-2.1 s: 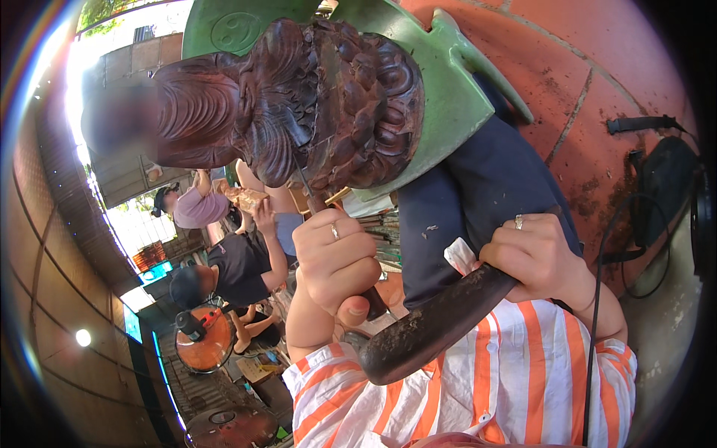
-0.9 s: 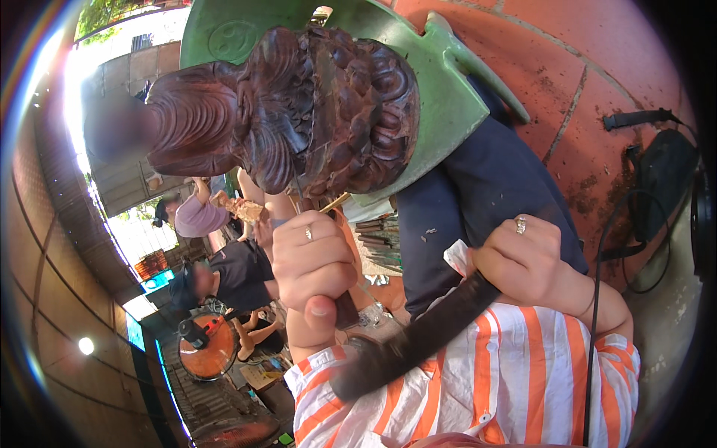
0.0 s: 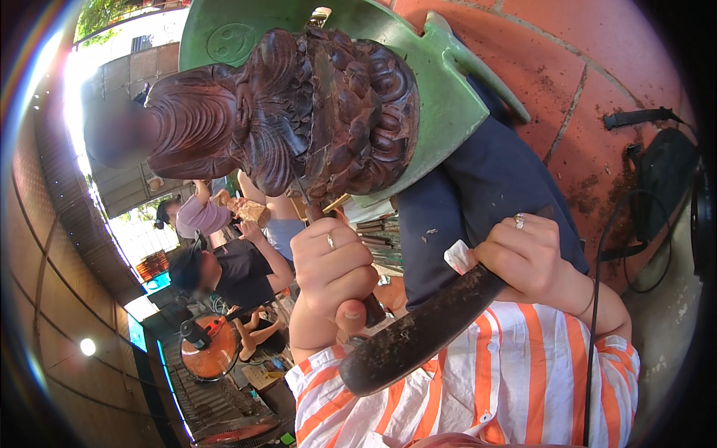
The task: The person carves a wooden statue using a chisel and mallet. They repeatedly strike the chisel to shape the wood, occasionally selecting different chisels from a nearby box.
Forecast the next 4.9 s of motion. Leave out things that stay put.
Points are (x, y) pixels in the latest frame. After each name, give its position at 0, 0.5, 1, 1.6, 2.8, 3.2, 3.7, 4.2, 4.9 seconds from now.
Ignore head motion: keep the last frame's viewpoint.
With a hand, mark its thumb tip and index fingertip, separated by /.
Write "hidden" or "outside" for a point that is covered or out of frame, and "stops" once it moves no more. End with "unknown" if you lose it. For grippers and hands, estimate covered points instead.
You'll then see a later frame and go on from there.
wooden-handled chisel: (332, 242) (330, 238) (328, 236) (306, 236) (317, 234) (311, 246) (324, 238) (318, 239) (284, 218)
dark wooden club mallet: (450, 310) (461, 323) (449, 316) (440, 296) (438, 317) (440, 333) (432, 305) (441, 328) (419, 329)
left hand: (368, 310)/(362, 280) (367, 318)/(361, 278) (362, 312)/(362, 270) (311, 333)/(336, 292) (318, 328)/(346, 278) (324, 325)/(348, 282) (350, 322)/(361, 275) (331, 312)/(354, 270) (272, 302)/(301, 281)
right hand: (484, 268)/(485, 253) (478, 270)/(479, 268) (483, 257)/(487, 257) (486, 257)/(491, 249) (472, 272)/(478, 267) (456, 280)/(470, 277) (467, 261)/(471, 267) (474, 270)/(476, 269) (474, 278)/(482, 274)

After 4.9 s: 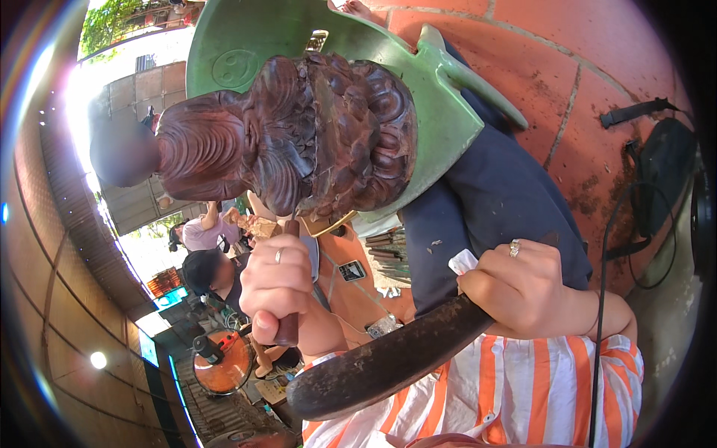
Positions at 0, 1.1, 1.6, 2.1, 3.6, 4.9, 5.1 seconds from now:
wooden-handled chisel: (289, 246) (311, 262) (270, 276) (323, 306) (294, 296) (377, 276) (374, 239)
dark wooden club mallet: (420, 342) (428, 363) (393, 364) (427, 358) (424, 367) (586, 172) (589, 227)
left hand: (282, 323)/(308, 303) (320, 339)/(348, 297) (242, 304)/(300, 284) (320, 378)/(347, 345) (281, 332)/(313, 305) (452, 315)/(430, 307) (470, 277)/(434, 266)
right hand: (472, 290)/(477, 287) (459, 304)/(462, 301) (460, 293)/(471, 301) (469, 321)/(465, 314) (463, 325)/(464, 322) (516, 276)/(522, 169) (522, 220)/(543, 200)

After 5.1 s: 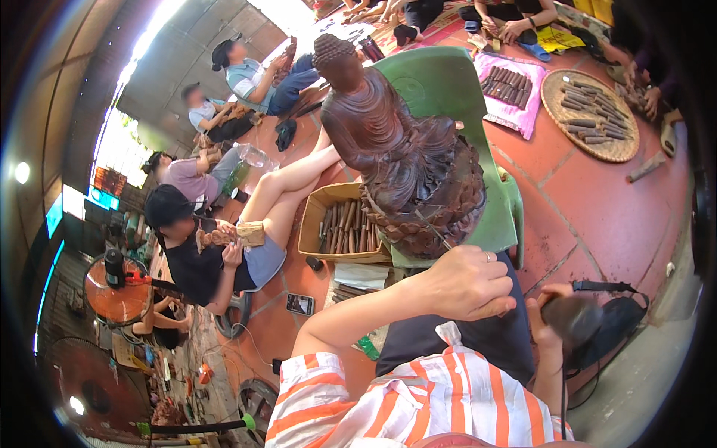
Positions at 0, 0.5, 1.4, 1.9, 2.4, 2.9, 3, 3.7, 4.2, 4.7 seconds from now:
wooden-handled chisel: (459, 260) (462, 263) (456, 247) (441, 263) (453, 261) (453, 250) (455, 248) (456, 247) (459, 245) (445, 264)
dark wooden club mallet: (566, 314) (527, 324) (521, 315) (540, 317) (541, 319) (540, 337) (541, 339) (539, 329) (516, 318) (531, 332)
left hand: (510, 306)/(489, 294) (499, 297)/(482, 291) (496, 273)/(482, 272) (486, 318)/(460, 307) (495, 298)/(473, 290) (495, 276)/(479, 278) (496, 273)/(481, 275) (498, 267)/(482, 271) (498, 268)/(483, 271) (464, 322)/(449, 310)
right hand: (527, 300)/(545, 292) (510, 301)/(522, 302) (505, 287)/(517, 291) (509, 283)/(522, 288) (506, 289)/(518, 292) (503, 298)/(516, 298) (502, 298)/(515, 298) (502, 291)/(515, 292) (502, 288)/(515, 290) (503, 298)/(517, 302)

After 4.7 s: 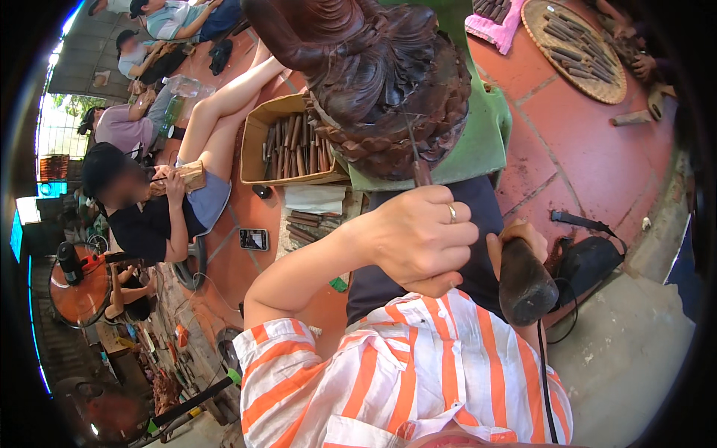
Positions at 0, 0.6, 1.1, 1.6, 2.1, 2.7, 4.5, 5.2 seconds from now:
wooden-handled chisel: (425, 193) (388, 195) (414, 202) (473, 192) (440, 195) (454, 160) (458, 207) (435, 198)
dark wooden club mallet: (523, 276) (479, 331) (472, 299) (531, 327) (507, 292) (577, 299) (578, 256) (555, 305)
left hand: (454, 270)/(433, 254) (405, 253)/(391, 237) (441, 227)/(423, 220) (512, 269)/(484, 253) (469, 211)/(444, 214) (480, 140)/(471, 163) (514, 247)/(492, 243) (463, 204)/(445, 208)
right hand: (489, 232)/(506, 239) (471, 259)/(488, 269) (479, 250)/(496, 263) (497, 260)/(514, 267) (484, 250)/(504, 257) (509, 256)/(532, 232) (514, 271)/(538, 239) (505, 286)/(531, 251)

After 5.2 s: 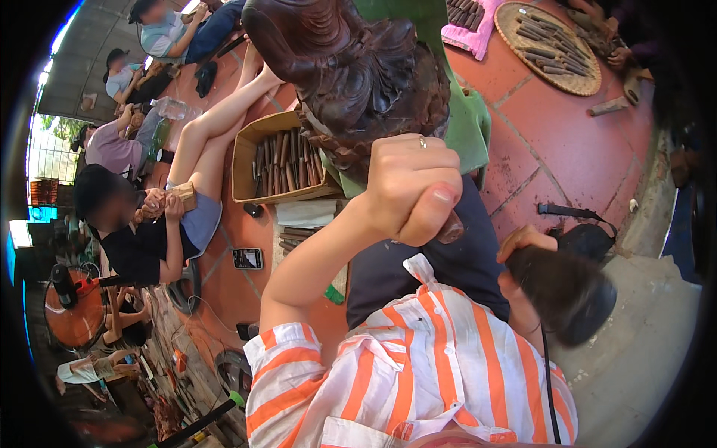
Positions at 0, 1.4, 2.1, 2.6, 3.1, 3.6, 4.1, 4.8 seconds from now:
wooden-handled chisel: (426, 190) (314, 258) (310, 230) (350, 166) (366, 172) (372, 149) (334, 177) (360, 178)
dark wooden club mallet: (551, 282) (456, 263) (412, 282) (415, 281) (458, 285) (470, 259) (447, 293) (443, 298)
left hand: (452, 191)/(436, 199) (247, 226)/(313, 288) (215, 213)/(279, 269) (294, 204)/(337, 214) (336, 195)/(358, 202) (332, 155)/(363, 179) (271, 236)/(317, 231) (333, 228)/(353, 215)
right hand: (500, 271)/(521, 236) (460, 262)/(482, 243) (446, 279)/(458, 251) (446, 285)/(453, 253) (479, 260)/(488, 241) (496, 246)/(501, 227) (478, 261)/(477, 254) (474, 265)/(472, 256)

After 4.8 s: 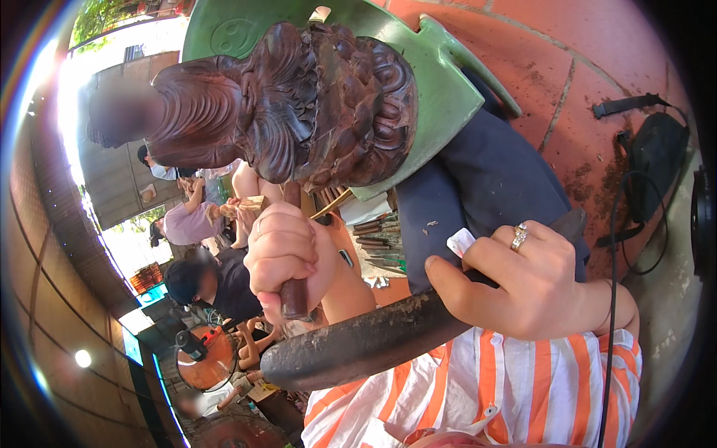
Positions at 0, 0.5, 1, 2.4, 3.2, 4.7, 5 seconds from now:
wooden-handled chisel: (292, 235) (297, 237) (280, 221) (304, 225) (268, 248) (236, 200) (228, 289)
dark wooden club mallet: (409, 327) (407, 328) (395, 304) (402, 330) (406, 322) (353, 247) (369, 163)
left hand: (267, 300)/(305, 265) (272, 309)/(308, 272) (240, 278)/(294, 247) (287, 300)/(319, 262) (233, 318)/(275, 298) (173, 226)/(234, 209) (180, 308)/(214, 307)
right hand: (465, 271)/(448, 269) (464, 272)/(445, 266) (464, 262)/(436, 250) (463, 265)/(446, 262) (474, 255)/(456, 246) (452, 227)/(412, 205) (493, 189)/(492, 154)

